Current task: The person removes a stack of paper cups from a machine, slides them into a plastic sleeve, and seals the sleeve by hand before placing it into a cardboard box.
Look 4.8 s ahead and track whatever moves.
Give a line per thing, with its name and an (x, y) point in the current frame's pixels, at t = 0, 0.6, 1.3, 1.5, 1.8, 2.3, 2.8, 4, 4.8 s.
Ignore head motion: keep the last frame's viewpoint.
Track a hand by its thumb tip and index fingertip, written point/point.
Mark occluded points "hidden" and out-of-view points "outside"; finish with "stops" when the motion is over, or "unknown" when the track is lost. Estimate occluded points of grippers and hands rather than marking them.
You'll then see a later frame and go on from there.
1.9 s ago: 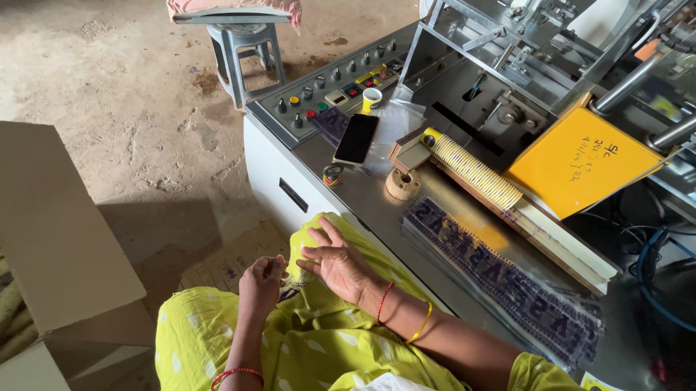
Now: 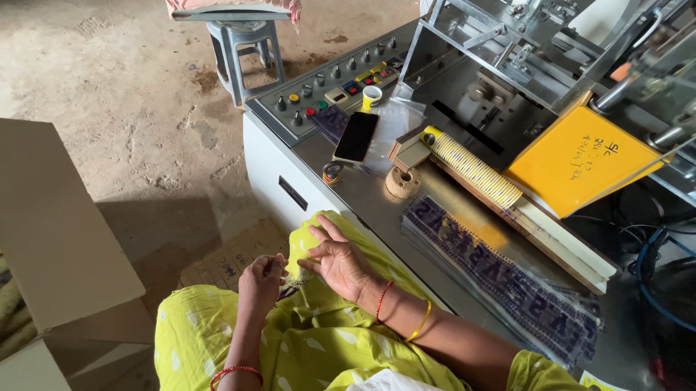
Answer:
right hand: (316, 251)/(317, 215) (326, 228)/(322, 214) (321, 234)/(324, 216) (323, 231)/(322, 214) (317, 246)/(322, 216) (322, 233)/(321, 215) (311, 249)/(323, 215) (322, 232)/(323, 214) (324, 230)/(322, 214)

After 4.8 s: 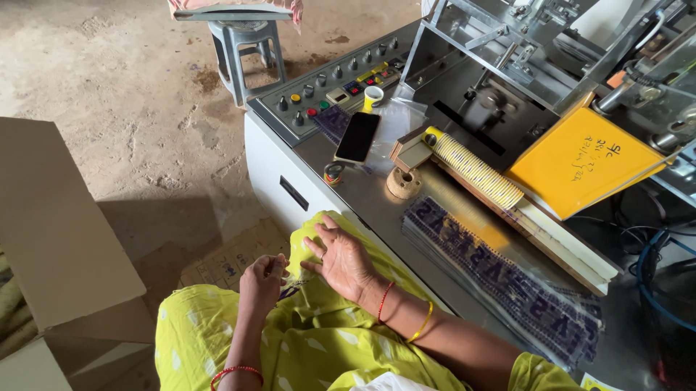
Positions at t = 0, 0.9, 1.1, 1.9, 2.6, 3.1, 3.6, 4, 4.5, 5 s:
right hand: (325, 230)/(322, 214) (320, 235)/(325, 216) (314, 245)/(324, 217) (314, 245)/(324, 218) (319, 239)/(321, 217) (313, 251)/(321, 219) (309, 249)/(304, 229) (315, 237)/(306, 235) (308, 249)/(304, 235) (313, 238)/(305, 235)

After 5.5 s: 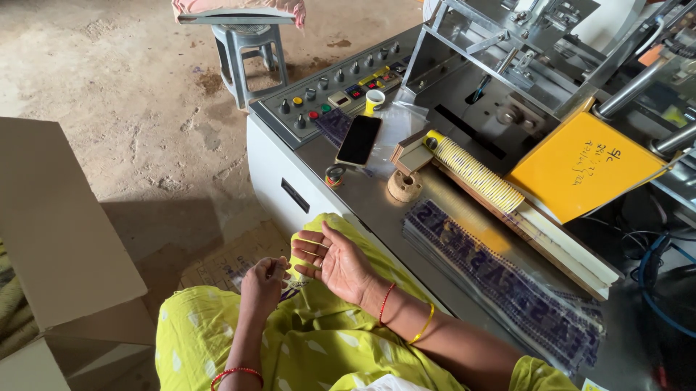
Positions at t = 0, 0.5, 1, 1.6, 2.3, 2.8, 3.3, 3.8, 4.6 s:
right hand: (327, 224)/(303, 235) (315, 243)/(312, 241) (313, 245)/(313, 244) (319, 245)/(321, 248) (309, 253)/(306, 230) (311, 261)/(317, 242) (312, 265)/(331, 257) (306, 262)/(322, 256) (304, 263)/(310, 227)

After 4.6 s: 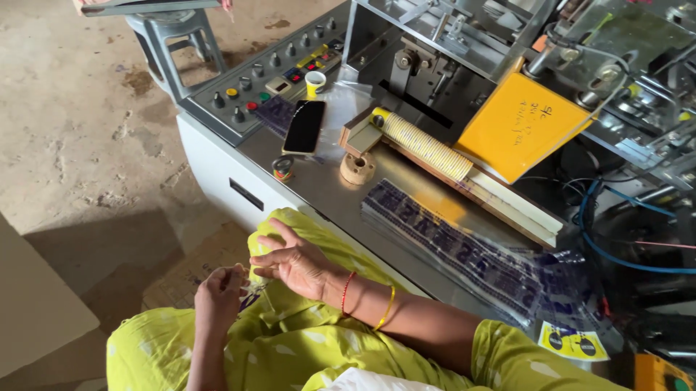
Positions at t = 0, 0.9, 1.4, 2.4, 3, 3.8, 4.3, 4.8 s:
right hand: (262, 261)/(267, 223) (280, 233)/(293, 242) (268, 251)/(268, 228) (271, 241)/(272, 220) (275, 260)/(262, 239) (275, 241)/(274, 219) (268, 248)/(264, 221) (268, 254)/(266, 220)

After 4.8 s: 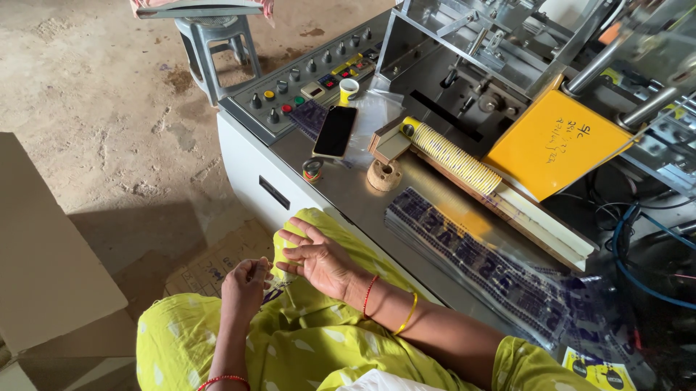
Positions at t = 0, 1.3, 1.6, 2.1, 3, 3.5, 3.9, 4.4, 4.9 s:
clear plastic sleeve with purple print: (273, 290) hidden hidden hidden (236, 293) (235, 289) (236, 298) (238, 291) (234, 291)
stack of yellow paper cups: (451, 156) (451, 156) (451, 156) (451, 156) (451, 156) (451, 156) (452, 170) (451, 167) (431, 174)
stack of yellow paper cups: hidden outside outside outside (554, 224) (579, 240) (583, 238) (518, 248) (518, 248)
right hand: (291, 253)/(289, 220) outside outside outside (597, 247)/(622, 243) (514, 229)/(533, 210) (497, 219)/(514, 204) (479, 209)/(494, 177) (458, 156)/(422, 158)

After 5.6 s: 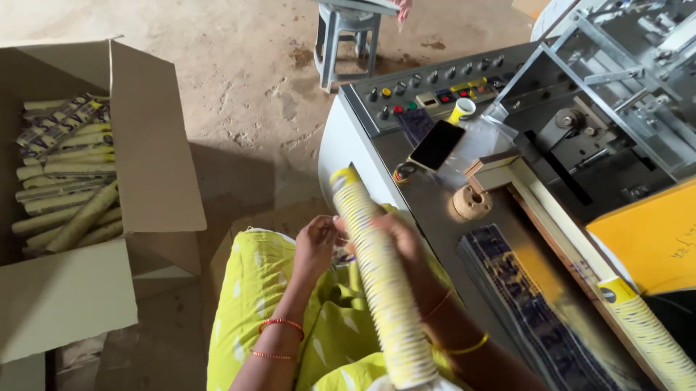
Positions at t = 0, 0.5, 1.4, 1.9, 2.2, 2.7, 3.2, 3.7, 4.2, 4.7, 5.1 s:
clear plastic sleeve with purple print: (340, 252) (336, 206) (332, 267) (366, 316) (335, 287) (332, 270) (334, 299) (338, 315) (338, 311) (345, 311) (339, 321)
stack of yellow paper cups: (381, 277) (368, 284) (331, 267) (362, 315) (338, 283) (336, 268) (328, 287) (337, 309) (335, 309) (342, 312) (334, 320)
left hand: (336, 226)/(339, 225) (336, 174)/(344, 164) (392, 344)/(400, 328) (387, 333)/(366, 270) (309, 306)/(306, 297) (313, 295)/(322, 275) (349, 326)/(344, 313) (323, 320)/(329, 290) (339, 315)/(343, 316) (331, 311)/(335, 301) (332, 344)/(333, 300)
right hand: (375, 225)/(357, 203) (355, 255)/(341, 219) (362, 303)/(364, 271) (364, 302)/(375, 294) (369, 281)/(361, 278) (380, 332)/(363, 315) (354, 299)/(345, 289) (345, 292)/(338, 290) (351, 324)/(356, 320) (358, 314)/(369, 327) (368, 322)/(377, 338)

